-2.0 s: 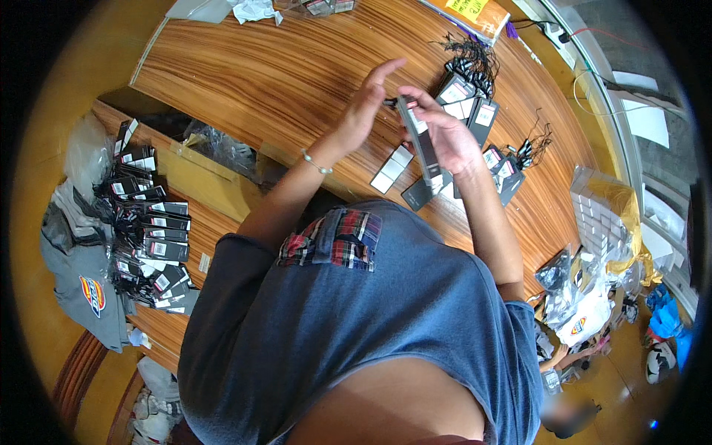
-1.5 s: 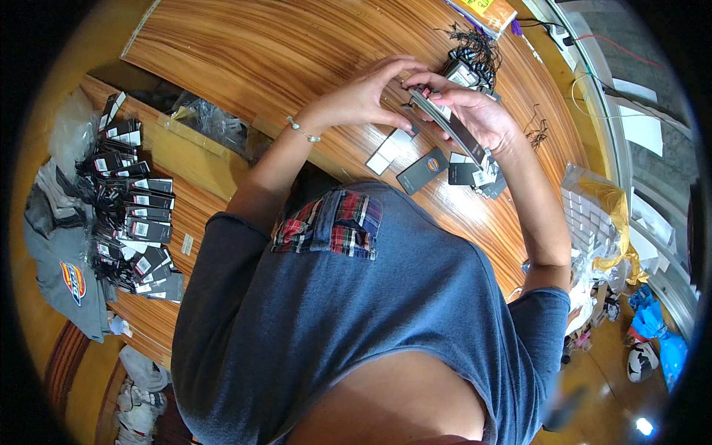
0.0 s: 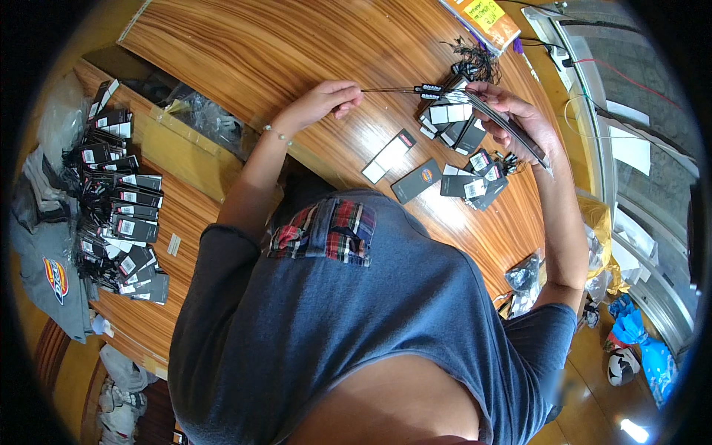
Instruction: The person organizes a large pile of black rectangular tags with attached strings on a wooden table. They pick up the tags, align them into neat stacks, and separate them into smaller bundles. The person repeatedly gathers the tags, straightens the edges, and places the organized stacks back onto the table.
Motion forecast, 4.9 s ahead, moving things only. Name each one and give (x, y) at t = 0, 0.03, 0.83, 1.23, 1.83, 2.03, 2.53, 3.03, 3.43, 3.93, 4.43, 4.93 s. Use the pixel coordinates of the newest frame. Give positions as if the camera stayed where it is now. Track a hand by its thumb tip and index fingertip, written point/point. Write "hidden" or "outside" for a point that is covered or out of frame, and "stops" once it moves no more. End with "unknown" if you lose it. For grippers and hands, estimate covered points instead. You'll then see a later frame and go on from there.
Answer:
bundle of black tags with strings: (506, 125) (507, 123) (515, 146) (500, 149) (396, 185) (493, 224) (543, 292) (526, 283) (523, 261) (521, 202) (501, 193) (521, 185)
black tag with white label: hidden hidden hidden hidden hidden hidden (481, 188) (466, 183) (475, 179) (535, 178) (502, 190) hidden
left hand: (359, 90)/(354, 105) (356, 88)/(353, 103) (355, 73)/(359, 73) (445, 90)/(477, 123) (385, 92)/(398, 98) (446, 135)/(451, 149) (474, 195)/(479, 175) (461, 187)/(465, 168) (484, 181)/(483, 170) (548, 178)/(544, 169) (511, 185)/(509, 169) (495, 167)/(494, 136)
right hand: (491, 97)/(466, 87) (492, 96)/(466, 85) (503, 120)/(483, 104) (489, 110)/(479, 88) (406, 159)/(400, 137) (502, 208)/(489, 179) (553, 281)/(552, 270) (534, 275)/(533, 265) (531, 252)/(529, 241) (535, 196)/(538, 189) (524, 187)/(522, 180) (536, 182)/(535, 172)

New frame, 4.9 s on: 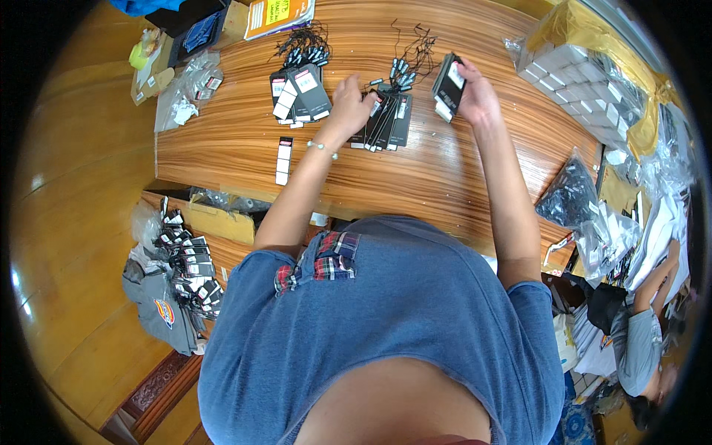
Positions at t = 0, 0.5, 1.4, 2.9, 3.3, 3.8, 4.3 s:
bundle of black tags with strings: (449, 85) (457, 84) (436, 122) (458, 122) (440, 141) (435, 129) (434, 156)
small stack of black tags with strings: (385, 122) (388, 115) (388, 107) (423, 118) (423, 135) hidden hidden
left hand: (377, 96)/(354, 73) (408, 130)/(352, 99) (399, 124)/(366, 95) (420, 138)/(406, 96) (443, 138)/(434, 117) (440, 149)/(423, 103) (427, 127)/(428, 125)
right hand: (457, 66)/(457, 57) (467, 65)/(465, 56) (440, 101)/(440, 90) (466, 101)/(469, 91) (441, 116)/(443, 103) (428, 120)/(439, 108) (433, 138)/(435, 117)

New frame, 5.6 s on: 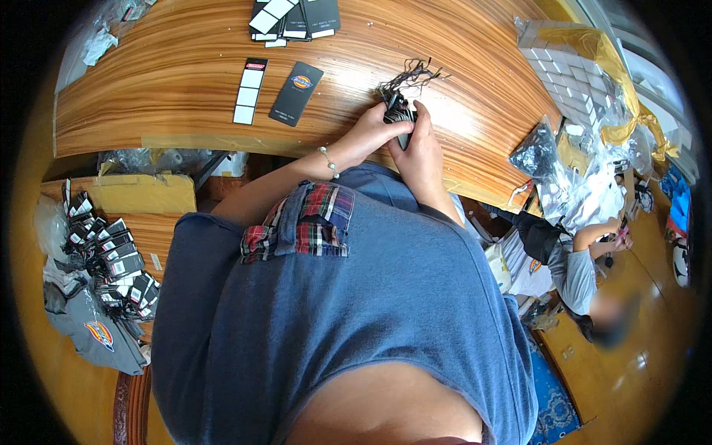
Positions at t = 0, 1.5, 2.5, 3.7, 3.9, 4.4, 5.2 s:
bundle of black tags with strings: (399, 120) (410, 130) (424, 136) (456, 190) (492, 218) (525, 186) (452, 172)
left hand: (411, 123)/(414, 115) (378, 123)/(377, 121) (421, 96)/(433, 89) (404, 58)/(410, 64) (420, 68)/(420, 74) (445, 161)/(435, 191) (428, 43)/(406, 79)
right hand: (392, 135)/(420, 105) (405, 116)/(422, 96) (445, 127)/(415, 115) (475, 171)/(438, 164) (512, 199)/(473, 190) (546, 170)/(509, 160) (455, 164)/(444, 132)

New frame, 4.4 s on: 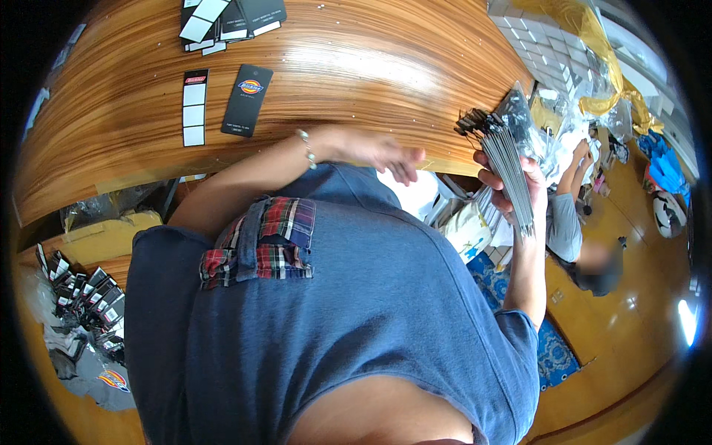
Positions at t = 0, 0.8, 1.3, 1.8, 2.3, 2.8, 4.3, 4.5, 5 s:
bundle of black tags with strings: (507, 174) (429, 167) (433, 159) (447, 166) (452, 162) (443, 157) (94, 93) (111, 79) (113, 78)
thick stack of black tags with strings: (263, 13) (263, 13) (263, 13) (263, 13) (263, 13) (263, 13) outside outside outside
left hand: (420, 155)/(410, 180) (392, 27)/(369, 72) (387, 2)/(384, 51) outside/(455, 51) outside/(499, 23) outside/(461, 28) (174, 4)/(178, 16) (204, 8)/(203, 12) (214, 7)/(217, 18)
right hand: (529, 157)/(489, 147) (432, 158)/(415, 120) (436, 151)/(410, 105) (448, 162)/(423, 101) (451, 152)/(425, 90) (423, 146)/(407, 92) outside (280, 2)/outside (265, 2)/outside

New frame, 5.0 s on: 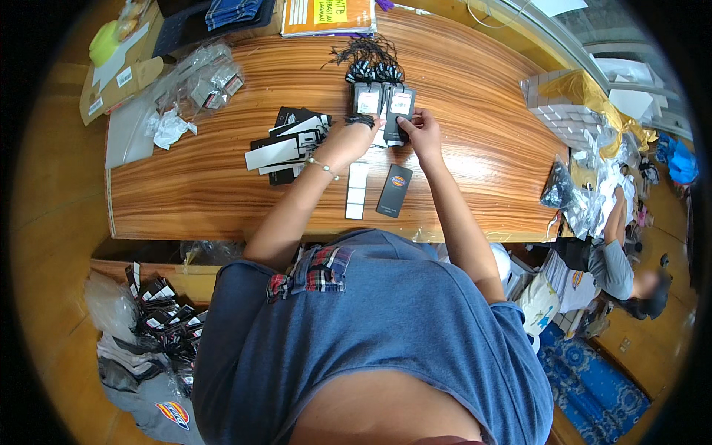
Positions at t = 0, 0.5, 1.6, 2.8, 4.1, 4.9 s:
bundle of black tags with strings: (288, 147) (283, 146) (282, 145) (313, 175) (309, 203) (319, 196)
thick stack of black tags with strings: (399, 115) (397, 114) (452, 120) (462, 163) (478, 160) (492, 147)
left hand: (381, 119)/(374, 126) (367, 109)/(362, 119) (364, 107)/(360, 116) (324, 122)/(333, 136) (414, 176)/(404, 158) (421, 173)/(411, 153)
right hand: (399, 118)/(407, 114) (387, 113)/(393, 113) (448, 120)/(444, 105) (454, 160)/(469, 128) (479, 199)/(445, 136) (523, 128)/(466, 121)

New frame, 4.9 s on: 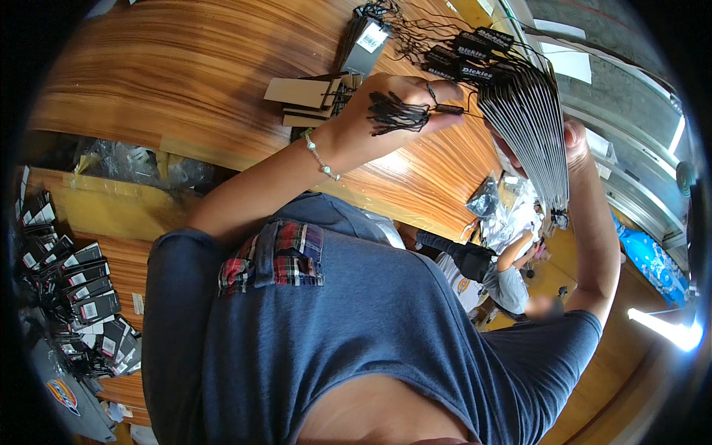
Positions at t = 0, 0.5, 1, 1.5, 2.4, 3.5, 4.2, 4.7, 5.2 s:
bundle of black tags with strings: (311, 102) (295, 96) (303, 97) (300, 90) (302, 98) (305, 135) (431, 42) (629, 158) (536, 77)
thick stack of black tags with strings: (530, 136) (510, 156) (499, 160) (478, 177) (486, 121) (472, 202) (453, 164) (582, 194) (535, 137)
left hand: (457, 125)/(454, 102) (433, 123)/(433, 116) (426, 132)/(418, 122) (423, 122)/(416, 112) (387, 81)/(388, 106) (328, 6)/(336, 55) unknown
right hand: (568, 136)/(503, 105) (548, 171)/(485, 126) (526, 188)/(471, 118) (506, 187)/(456, 154) (527, 77)/(445, 84) (497, 216)/(450, 158) (440, 159)/(385, 48) (505, 99)/(518, 11) unknown

